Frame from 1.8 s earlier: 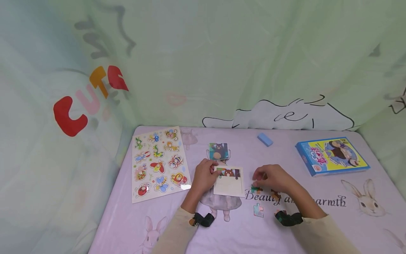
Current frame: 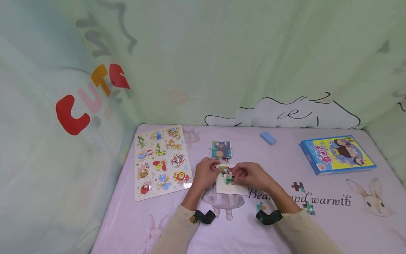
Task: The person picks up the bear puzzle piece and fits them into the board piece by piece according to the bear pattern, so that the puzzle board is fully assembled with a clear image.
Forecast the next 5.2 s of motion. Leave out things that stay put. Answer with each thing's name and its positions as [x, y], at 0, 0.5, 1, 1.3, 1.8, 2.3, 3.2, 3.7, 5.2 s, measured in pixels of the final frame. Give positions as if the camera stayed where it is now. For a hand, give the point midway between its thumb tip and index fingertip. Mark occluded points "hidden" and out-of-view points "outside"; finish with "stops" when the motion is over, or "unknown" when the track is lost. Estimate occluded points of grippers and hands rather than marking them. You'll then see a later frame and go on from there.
left hand: [229, 166] [229, 166] [229, 166] [229, 166] [230, 167] [231, 171] [232, 175] stops
right hand: [243, 177] [237, 176] [236, 176] [236, 176] [236, 176] [237, 177] [236, 175] [236, 175] [275, 177]

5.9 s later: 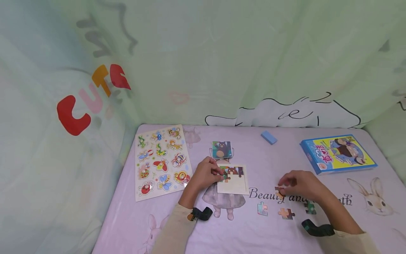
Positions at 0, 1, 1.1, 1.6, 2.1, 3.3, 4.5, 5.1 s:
brown and orange bear-body jigsaw piece: [280, 193] [281, 193] [281, 193] [280, 193] [268, 190] [237, 178] [231, 179] [230, 178]
right hand: [287, 188] [289, 189] [289, 189] [287, 192] [278, 186] [246, 174] [243, 176] [243, 175]

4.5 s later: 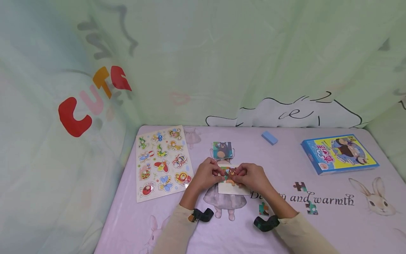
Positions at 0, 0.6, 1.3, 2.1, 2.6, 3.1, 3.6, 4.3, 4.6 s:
right hand: [244, 176] [244, 176] [245, 178] [244, 177] [244, 178] [245, 179] [248, 177] [288, 179] [291, 182]

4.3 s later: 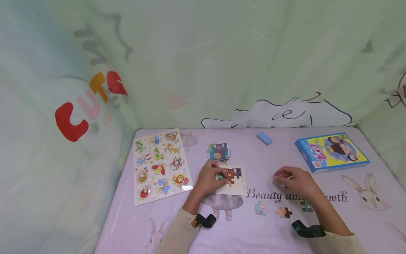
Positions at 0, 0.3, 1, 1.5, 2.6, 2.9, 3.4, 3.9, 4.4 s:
dark brown and teal jigsaw piece: hidden hidden hidden hidden [300, 187] [297, 184] [278, 183] [263, 183] [257, 183]
right hand: [282, 177] [285, 180] [293, 181] [299, 182] [312, 186] [310, 184] [288, 181] [273, 180] [268, 181]

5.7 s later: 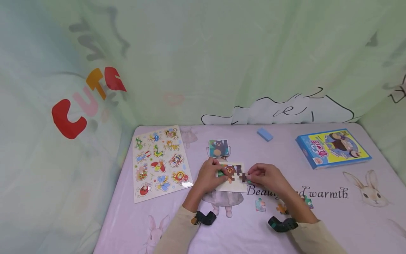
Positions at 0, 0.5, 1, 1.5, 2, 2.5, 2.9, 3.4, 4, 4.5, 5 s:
left hand: [236, 175] [236, 175] [236, 175] [237, 175] [239, 175] [241, 174] [245, 175] [241, 173] [231, 174] stops
right hand: [256, 175] [250, 173] [249, 173] [251, 172] [251, 173] [251, 173] [251, 176] [250, 176] [252, 175] [258, 185] [265, 198]

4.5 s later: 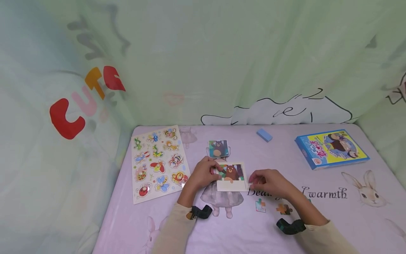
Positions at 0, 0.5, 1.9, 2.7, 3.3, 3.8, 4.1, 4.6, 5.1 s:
teal and peach jigsaw piece: [261, 205] [261, 206] [256, 197] [248, 194] stops
right hand: [258, 186] [265, 198] [265, 193] [254, 190] [255, 191] stops

